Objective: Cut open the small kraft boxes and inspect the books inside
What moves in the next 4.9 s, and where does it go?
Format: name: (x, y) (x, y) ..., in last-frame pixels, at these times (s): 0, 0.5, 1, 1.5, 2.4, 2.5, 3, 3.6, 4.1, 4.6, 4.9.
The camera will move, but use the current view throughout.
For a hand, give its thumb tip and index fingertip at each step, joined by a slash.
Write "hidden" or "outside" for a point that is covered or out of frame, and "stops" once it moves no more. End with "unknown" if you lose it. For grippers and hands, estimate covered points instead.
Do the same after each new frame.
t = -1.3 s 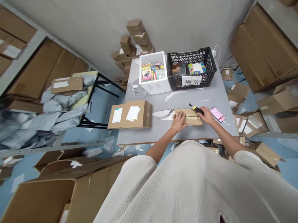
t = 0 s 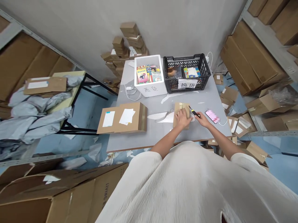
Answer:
black and yellow utility knife: (195, 113) (195, 113) (196, 116) (198, 116) (204, 119) (203, 118) (198, 119) (201, 117) (203, 120) (202, 116) (201, 116)
left hand: (191, 117)/(185, 109) (182, 125)/(189, 115) (186, 124)/(189, 116) (186, 125)/(189, 117) (186, 117)/(188, 111) (184, 116)/(187, 110) (185, 114)/(187, 108) (184, 115)/(186, 110) (185, 122)/(183, 115) (175, 126)/(168, 116) (172, 125)/(166, 115)
right hand: (194, 116)/(195, 115) (194, 114)/(195, 114) (198, 116)/(198, 119) (201, 117)/(200, 117) (204, 119)/(205, 122) (203, 118)/(204, 121) (200, 122)/(198, 118) (202, 119)/(201, 115) (205, 123)/(206, 121) (202, 119)/(203, 117) (201, 119)/(201, 117)

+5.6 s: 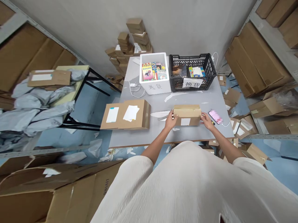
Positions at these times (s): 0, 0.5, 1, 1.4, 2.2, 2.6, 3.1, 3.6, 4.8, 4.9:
white translucent foam wrap: hidden (186, 115) (186, 115) (186, 115) (186, 115) (186, 115) (186, 115) (180, 115) (187, 118) (187, 115)
left hand: (177, 115)/(175, 110) (175, 122)/(177, 116) (175, 125)/(182, 120) (176, 124)/(184, 118) (175, 124)/(177, 109) (177, 124)/(179, 106) (178, 126)/(178, 108) stops
right hand: (201, 114)/(199, 114) (198, 119)/(198, 117) (197, 112)/(195, 105) (191, 112)/(192, 105) (193, 113)/(192, 104) (204, 114)/(202, 106) (198, 111)/(196, 110) (186, 121)/(180, 119) (186, 116)/(186, 118) (188, 112)/(188, 114)

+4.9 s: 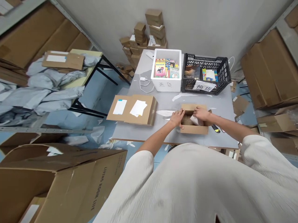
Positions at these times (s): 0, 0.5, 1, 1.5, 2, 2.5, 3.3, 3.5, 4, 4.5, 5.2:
small kraft cardboard box: (194, 119) (193, 119) (192, 119) (192, 119) (192, 119) (192, 118) (182, 104) (174, 99) (169, 93) stops
white translucent foam wrap: (195, 120) (215, 97) (218, 117) (210, 128) (211, 135) (208, 138) (208, 138) (208, 138) (208, 138) (211, 133) (207, 132)
left hand: (182, 128)/(186, 111) (181, 128)/(185, 111) (181, 128)/(184, 110) (181, 128)/(184, 110) (181, 129)/(184, 112) (187, 131)/(187, 128) (172, 115)/(177, 113) (167, 111)/(171, 108) (169, 112)/(174, 107) (186, 120)/(191, 117) (201, 133)/(203, 131)
right hand: (195, 116)/(195, 118) (223, 96)/(223, 98) (225, 120)/(224, 121) (217, 131)/(217, 131) (210, 121)/(208, 116) (201, 128)/(201, 119) (192, 114)/(193, 106) (183, 109)/(185, 100) (179, 105)/(181, 99) (205, 120)/(204, 116) (213, 132)/(212, 123)

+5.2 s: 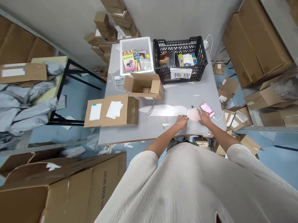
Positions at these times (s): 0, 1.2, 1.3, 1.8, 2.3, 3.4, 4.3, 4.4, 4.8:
white translucent foam wrap: (195, 121) (175, 116) (174, 115) (175, 115) (177, 109) (178, 112) (175, 106) (174, 105) (175, 116)
small pink book: (195, 115) (177, 113) (176, 112) (178, 112) hidden hidden hidden hidden hidden
left hand: (185, 123)/(188, 120) (167, 119)/(168, 112) (166, 120)/(168, 114) (168, 124)/(170, 120) (179, 114)/(177, 107) (175, 119)/(176, 117) (175, 107)/(177, 101) (175, 106)/(177, 101) (174, 115)/(174, 114)
right hand: (199, 120)/(198, 111) (181, 114)/(181, 111) (179, 117)/(178, 113) (178, 119)/(178, 119) (183, 104)/(183, 104) (185, 112)/(184, 111) (179, 106)/(176, 106) (178, 105)/(176, 105) (179, 114)/(178, 109)

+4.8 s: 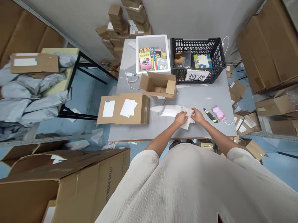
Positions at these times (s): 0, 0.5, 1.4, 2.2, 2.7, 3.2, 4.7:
white translucent foam wrap: (188, 118) (189, 116) (191, 100) (159, 81) (162, 84) (159, 84) (159, 84)
small pink book: hidden (184, 112) (190, 118) (187, 116) (187, 116) (187, 116) (188, 113)
left hand: (187, 116)/(187, 116) (186, 122)/(187, 113) (187, 107)/(191, 100) (155, 92)/(158, 86) (159, 93)/(160, 92) (164, 94)/(167, 92) (181, 113)/(183, 111)
right hand: (192, 116)/(190, 110) (193, 116)/(191, 111) (195, 105)/(190, 101) (160, 93)/(157, 88) (163, 90)/(162, 89) (176, 92)/(172, 92) (194, 114)/(192, 113)

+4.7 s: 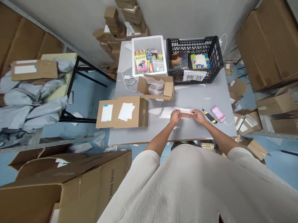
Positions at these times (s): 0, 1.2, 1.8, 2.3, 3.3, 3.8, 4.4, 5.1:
small pink book: (187, 115) (188, 117) (187, 118) (185, 117) (183, 118) (183, 119) (186, 118) (181, 102)
left hand: (180, 115)/(182, 112) (185, 128)/(187, 122) (185, 119)/(185, 116) (182, 126)/(182, 119) (179, 119)/(177, 115) (182, 123)/(180, 120) (184, 123)/(183, 121) (177, 110)/(176, 106)

